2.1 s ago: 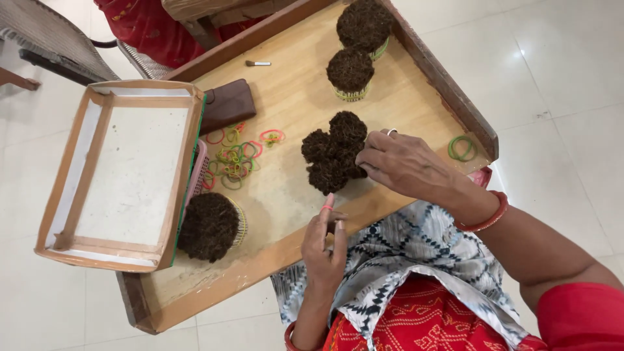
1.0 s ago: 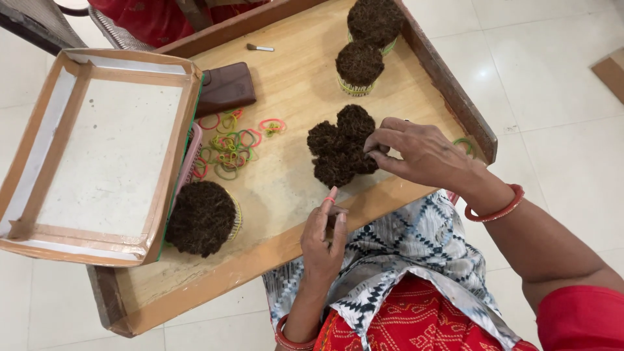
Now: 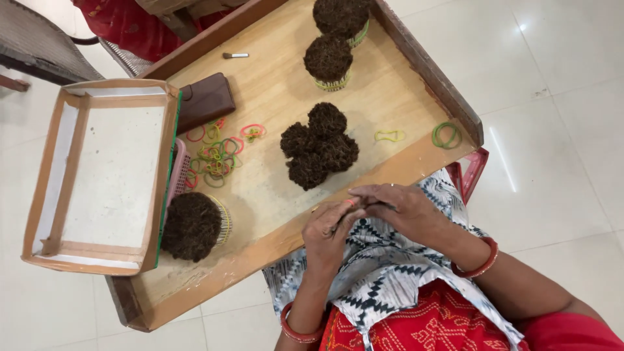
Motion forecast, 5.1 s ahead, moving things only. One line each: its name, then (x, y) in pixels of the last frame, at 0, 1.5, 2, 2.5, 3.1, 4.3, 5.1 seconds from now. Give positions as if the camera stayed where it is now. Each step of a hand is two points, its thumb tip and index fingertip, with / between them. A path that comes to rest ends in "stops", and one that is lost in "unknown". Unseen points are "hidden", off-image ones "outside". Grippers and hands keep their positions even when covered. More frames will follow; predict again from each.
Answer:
red rubber band: (349, 202) hidden (299, 168) (359, 205) (330, 112) hidden hidden
loose brush heads with metal ferrules: hidden hidden (362, 174) (362, 174) (362, 174) (362, 174) (337, 182)
left hand: (356, 214)/(351, 202) (338, 166)/(329, 148) (304, 188)/(308, 164) (330, 233)/(338, 213) (282, 175)/(270, 142) (285, 171)/(282, 164) (326, 194)/(322, 186)
right hand: (369, 212)/(356, 189) (356, 171)/(351, 166) (379, 167)/(381, 159) (390, 190)/(387, 196) (377, 125)/(355, 98) (361, 137)/(351, 123) (348, 187)/(347, 178)

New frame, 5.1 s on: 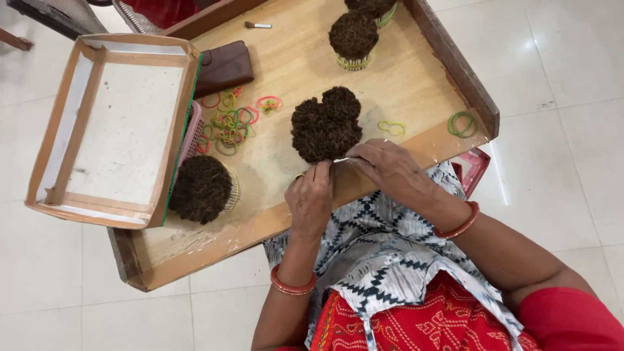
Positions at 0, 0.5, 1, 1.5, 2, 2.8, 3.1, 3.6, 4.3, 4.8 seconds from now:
large bundle of brown brush heads: (326, 126) (326, 126) (326, 126) (326, 126) (326, 126) (318, 125) (312, 129) (322, 126) (332, 110) (332, 119)
yellow rubber band: (391, 128) (391, 128) (390, 123) (350, 184) (340, 105) (336, 150) hidden hidden hidden hidden
left hand: (329, 172)/(327, 162) (330, 174)/(326, 165) (352, 186)/(349, 179) (299, 214)/(286, 201) (275, 138)/(265, 105) (274, 136)/(275, 127) (311, 153)/(275, 98) (327, 165)/(337, 103) (360, 132)/(329, 77) (345, 134)/(331, 92)
right hand: (354, 164)/(354, 155) (345, 162)/(332, 154) (402, 133)/(403, 126) (417, 154)/(417, 144) (390, 98)/(382, 73) (353, 104)/(344, 101) (351, 111)/(344, 109) (366, 108)/(358, 102) (377, 115)/(373, 108) (386, 103)/(378, 105)

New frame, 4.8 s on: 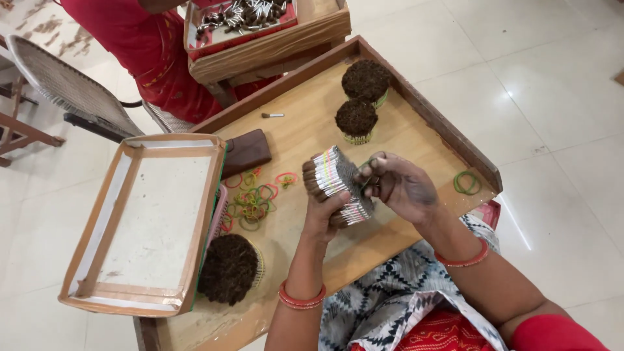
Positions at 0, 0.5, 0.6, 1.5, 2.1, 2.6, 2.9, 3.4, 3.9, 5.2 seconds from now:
large bundle of brown brush heads: (336, 185) (340, 185) (334, 183) (338, 188) (336, 203) (327, 198) (324, 200) (322, 197) (320, 188) (320, 197)
dark green rubber band: (365, 172) (387, 158) (369, 175) (386, 172) hidden hidden hidden hidden hidden (402, 163)
left hand: (350, 196)/(333, 164) (344, 193)/(344, 164) (338, 188)/(340, 163) (334, 195)/(340, 166) (342, 230)/(353, 185) (365, 221)/(329, 170) (354, 239)/(344, 168) (349, 221)/(329, 176) (342, 205)/(322, 167) (353, 209)/(338, 186)
right hand: (379, 166)/(372, 168) (408, 142)/(402, 144) (398, 151)/(394, 151) (399, 155)/(395, 160) (387, 175)/(383, 166) (392, 175)/(386, 169) (392, 174)/(387, 168) (393, 175)/(389, 170) (401, 171)/(397, 166) (359, 200)/(356, 206)

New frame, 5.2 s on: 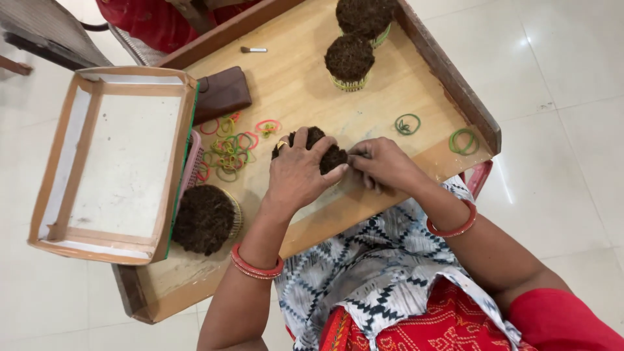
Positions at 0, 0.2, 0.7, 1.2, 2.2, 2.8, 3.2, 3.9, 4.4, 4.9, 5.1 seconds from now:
large bundle of brown brush heads: (310, 156) (312, 156) (309, 158) (307, 155) (305, 154) (305, 153) (302, 151) (309, 138) stops
left hand: (345, 172)/(332, 144) (344, 173)/(334, 146) (340, 170)/(331, 143) (336, 167)/(325, 138) (336, 154)/(315, 132) (333, 148)/(309, 127) (328, 145)/(302, 125) (335, 131)/(307, 111) stops
right hand: (353, 161)/(349, 167) (349, 159)/(347, 167) (350, 162)/(349, 166) (343, 180)/(349, 182) (339, 176)/(341, 179) (336, 169)/(341, 174) (341, 169)/(343, 172) (340, 163)/(345, 169) (337, 162)/(342, 167) (337, 156)/(339, 161) (336, 153)/(341, 157)

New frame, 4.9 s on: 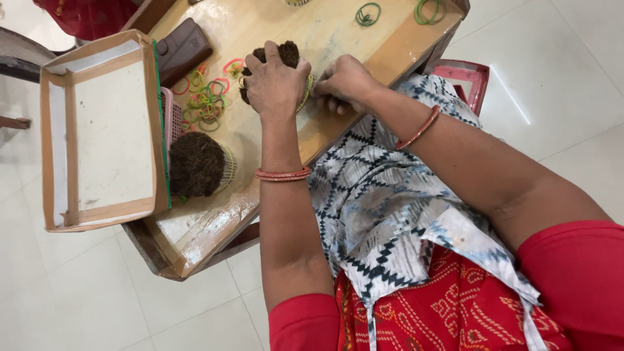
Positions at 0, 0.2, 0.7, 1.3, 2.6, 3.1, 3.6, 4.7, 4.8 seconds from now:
large bundle of brown brush heads: (276, 73) (275, 74) (277, 77) (278, 78) (276, 79) (279, 83) (277, 86) (295, 117) (296, 118)
yellow rubber band: hidden hidden hidden hidden hidden hidden (325, 101) (304, 82) (302, 79)
left hand: (304, 63)/(270, 48) (305, 63)/(271, 48) (305, 65)/(274, 50) (306, 66)/(275, 51) (306, 69)/(274, 53) (317, 79)/(277, 51) (310, 111)/(283, 61) (309, 139)/(283, 87) (294, 139)/(285, 87)
right hand: (313, 91)/(316, 97) (312, 88)/(318, 92) (317, 86)/(321, 91) (324, 96)/(324, 99) (317, 88)/(323, 97) (334, 89)/(340, 81) (343, 105)/(344, 103) (321, 55)/(323, 64) (320, 56)/(323, 64)

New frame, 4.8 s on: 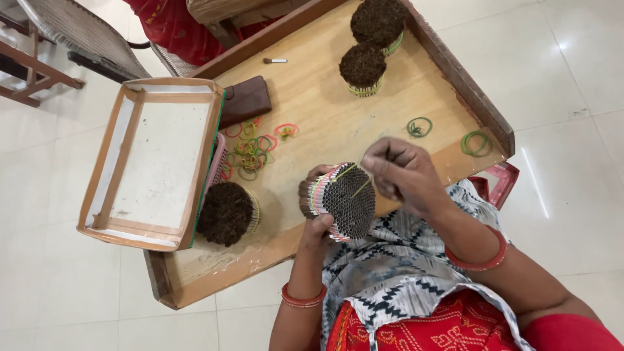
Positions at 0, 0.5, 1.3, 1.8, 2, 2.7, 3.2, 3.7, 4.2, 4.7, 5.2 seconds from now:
large bundle of brown brush heads: (337, 201) (343, 208) (320, 172) (313, 173) (314, 172) (323, 184) (343, 187) (338, 165) (336, 170) (331, 182) (347, 160)
yellow rubber band: (353, 176) (361, 156) hidden hidden hidden (406, 135) stops
black rubber band: hidden hidden hidden hidden hidden hidden (383, 180) (392, 173) (400, 167) stops
left hand: (336, 221)/(329, 171) (312, 217)/(336, 173) (358, 213)/(345, 136) (340, 208)/(337, 150) (337, 199)/(331, 153) (349, 191)/(322, 153) (354, 189)/(332, 156) (357, 187)/(355, 142) (293, 197)/(283, 161) (284, 201)/(284, 161) (312, 158)/(309, 135)
right hand: (370, 161)/(370, 167) (383, 147)/(385, 150) (391, 143)/(386, 136) (386, 144)/(382, 140) (387, 144)/(383, 140) (371, 163)/(369, 160) (381, 160)/(380, 164) (401, 136)/(400, 122) (376, 132)/(352, 118) (311, 189)/(299, 134) (386, 131)/(373, 111)

